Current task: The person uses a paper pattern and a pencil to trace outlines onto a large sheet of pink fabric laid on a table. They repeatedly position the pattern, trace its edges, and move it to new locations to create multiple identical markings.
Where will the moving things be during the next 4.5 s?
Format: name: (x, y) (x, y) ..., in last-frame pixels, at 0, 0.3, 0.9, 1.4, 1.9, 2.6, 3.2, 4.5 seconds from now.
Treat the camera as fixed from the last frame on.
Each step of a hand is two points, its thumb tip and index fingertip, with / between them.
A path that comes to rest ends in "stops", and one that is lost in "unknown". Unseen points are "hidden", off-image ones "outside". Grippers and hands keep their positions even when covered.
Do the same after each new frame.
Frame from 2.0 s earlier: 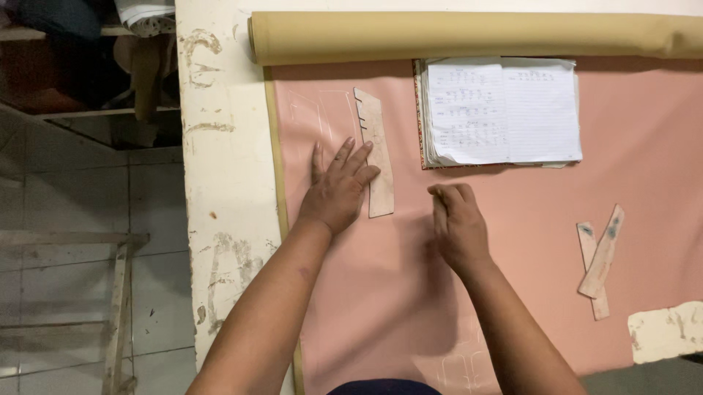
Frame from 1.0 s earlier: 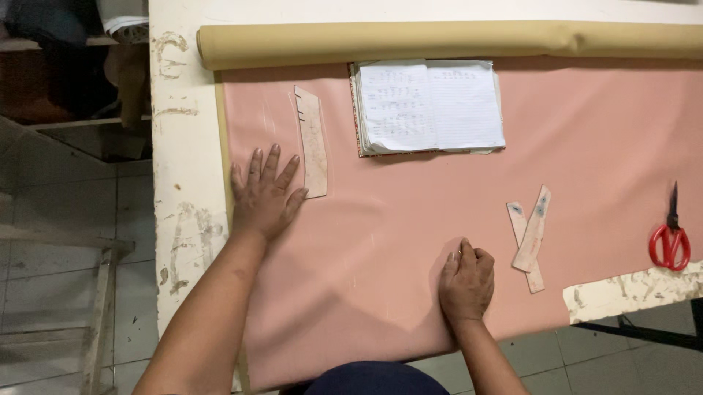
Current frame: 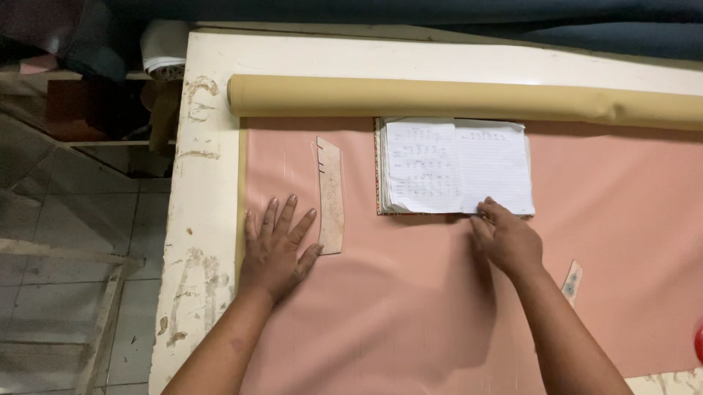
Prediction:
notched paper pattern: (331, 195) (331, 195) (331, 195) (331, 195) (322, 200) (365, 204) (359, 203) (359, 202)
open notebook: (456, 167) (457, 167) (450, 170) (474, 127) stops
left hand: (319, 246)/(311, 210) (322, 251)/(315, 213) (320, 261)/(313, 224) (313, 262)/(317, 231) (325, 266)/(321, 225) (348, 242)/(356, 219) (353, 249)/(353, 216) (356, 254)/(353, 225)
right hand: (475, 215)/(483, 201) (454, 146)/(464, 136) (442, 226)/(438, 189) (409, 214)/(409, 199) (336, 215)/(339, 208) (390, 244)/(389, 218) (381, 244)/(381, 218) (379, 245)/(379, 220)

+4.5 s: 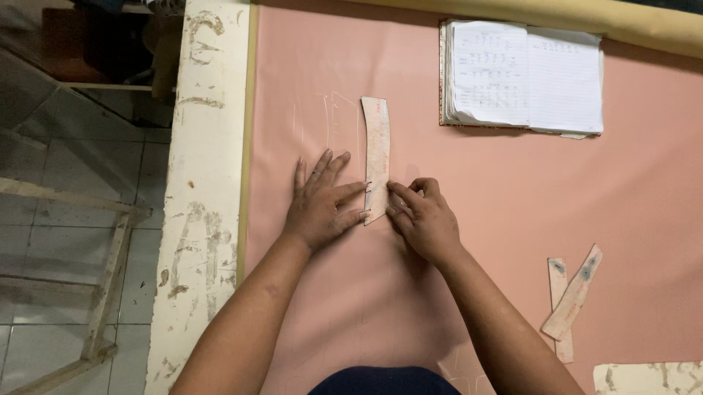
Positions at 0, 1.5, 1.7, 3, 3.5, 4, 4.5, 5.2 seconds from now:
thin marking pencil: hidden (379, 162) (374, 160) (394, 98) (400, 194) (391, 217) (375, 213) (379, 186)
left hand: (366, 217)/(365, 188) (392, 218)/(390, 195) (393, 224)/(393, 207) (382, 195)/(385, 167) (383, 203)/(385, 167) (381, 201)/(378, 169) (377, 190)/(379, 171) (371, 172)/(378, 173)
right hand: (391, 210)/(392, 183) (374, 162)/(379, 163) (366, 166)/(372, 166) (394, 89)/(399, 91) (405, 193)/(408, 189) (396, 222)/(397, 218) (381, 217)/(382, 213) (383, 189)/(386, 185)

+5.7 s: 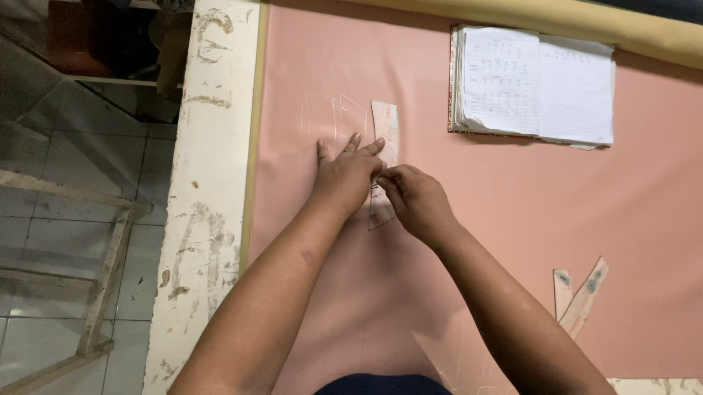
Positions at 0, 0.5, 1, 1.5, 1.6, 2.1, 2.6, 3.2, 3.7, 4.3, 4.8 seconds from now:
notched paper pattern: (388, 161) (379, 162) (419, 194) (408, 166) stops
thin marking pencil: (376, 181) (415, 203) (456, 210) (437, 190) (432, 188) (434, 195) (439, 196) (433, 196) (432, 199) (423, 146) (402, 141)
left hand: (375, 170)/(379, 179) (371, 191)/(363, 170) (387, 174)/(395, 166) (395, 205)/(396, 166) (395, 203)/(396, 166) (392, 199)/(393, 165) (394, 203)/(394, 164) (392, 203)/(393, 166) (394, 214)/(398, 178) (397, 216)/(399, 182) (405, 219)/(403, 198)
right hand: (383, 182)/(384, 177) (408, 205)/(396, 203) (453, 195)/(434, 203) (417, 195)/(424, 190) (420, 196)/(425, 187) (424, 200)/(422, 184) (417, 208)/(421, 184) (415, 210)/(419, 183) (414, 211)/(418, 185) (426, 152)/(426, 151) (402, 144)/(406, 145)

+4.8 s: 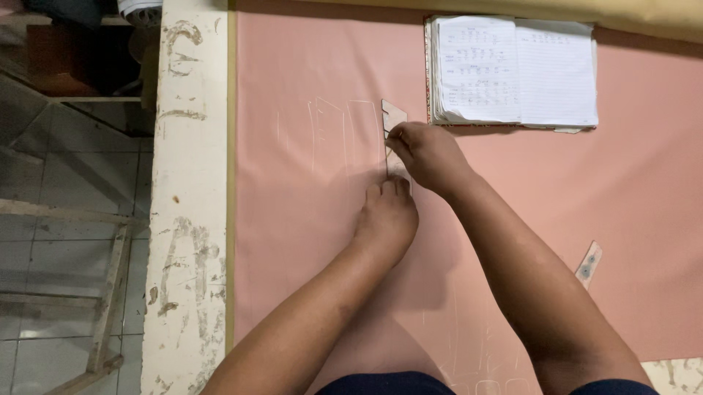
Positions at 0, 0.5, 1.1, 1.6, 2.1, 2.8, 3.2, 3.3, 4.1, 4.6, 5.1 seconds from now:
thin marking pencil: (388, 138) (390, 125) (388, 107) (389, 101) (413, 137) (415, 227) (391, 230) (389, 229) hidden hidden hidden
left hand: (398, 216)/(395, 196) (400, 201)/(400, 176) (400, 193)/(403, 178) (398, 195)/(403, 179) (394, 219)/(401, 171) (393, 217)/(400, 172) (392, 196)/(400, 174) (391, 185)/(400, 173) (396, 206)/(395, 173) (396, 213)/(399, 177) (395, 213)/(399, 179)
right hand: (389, 142)/(393, 142) (392, 124)/(395, 124) (391, 106)/(395, 107) (392, 96)/(396, 96) (418, 139)/(421, 136) (425, 231)/(424, 225) (399, 234)/(399, 229) (397, 231)/(398, 227) (455, 142)/(466, 129) (422, 129)/(428, 114) (466, 161)/(463, 143)

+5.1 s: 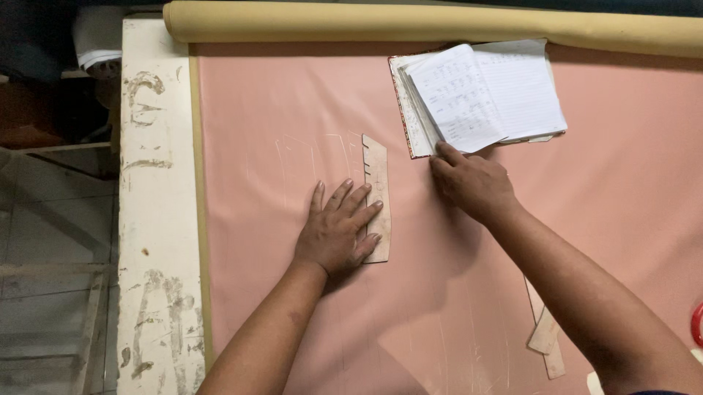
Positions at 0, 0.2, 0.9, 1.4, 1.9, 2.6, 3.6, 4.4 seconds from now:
notched paper pattern: (378, 196) (379, 197) (382, 199) (386, 199) (425, 123) (398, 187) stops
open notebook: (481, 97) (479, 102) (520, 109) (535, 118) stops
left hand: (378, 238)/(378, 203) (379, 239)/(377, 198) (373, 235)/(374, 199) (383, 245)/(384, 201) (375, 228)/(374, 190) (389, 241)/(385, 193) stops
right hand: (443, 180)/(438, 162) (425, 175)/(429, 164) (496, 192)/(497, 186) (401, 170)/(405, 166) (445, 152)/(432, 143) (414, 223)/(412, 198) (415, 231)/(408, 196) (415, 232)/(410, 197)

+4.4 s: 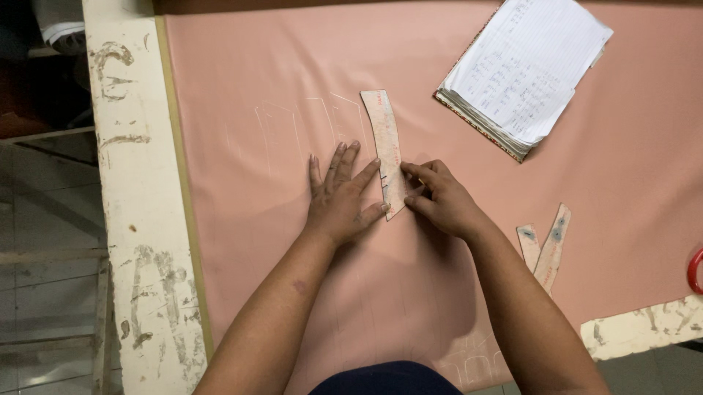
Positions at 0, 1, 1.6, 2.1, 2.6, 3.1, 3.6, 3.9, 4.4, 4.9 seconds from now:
thin marking pencil: hidden hidden (385, 161) (382, 158) (364, 93) (388, 90) (412, 166) (415, 204) (394, 222) (397, 204)
left hand: (387, 210)/(378, 161) (387, 209)/(386, 172) (394, 217)/(397, 184) (402, 210)/(396, 188) (394, 189)/(396, 177) (393, 186)/(397, 162) (394, 197)/(394, 162) (393, 205)/(390, 164) (389, 194)/(391, 163) (381, 173)/(392, 162)
right hand: (408, 200)/(402, 165) (409, 199)/(404, 166) (381, 161)/(388, 164) (376, 157)/(384, 159) (357, 83)/(361, 83) (379, 75)/(386, 75) (414, 163)/(415, 160) (424, 206)/(423, 202) (402, 226)/(402, 220) (403, 208)/(404, 202)

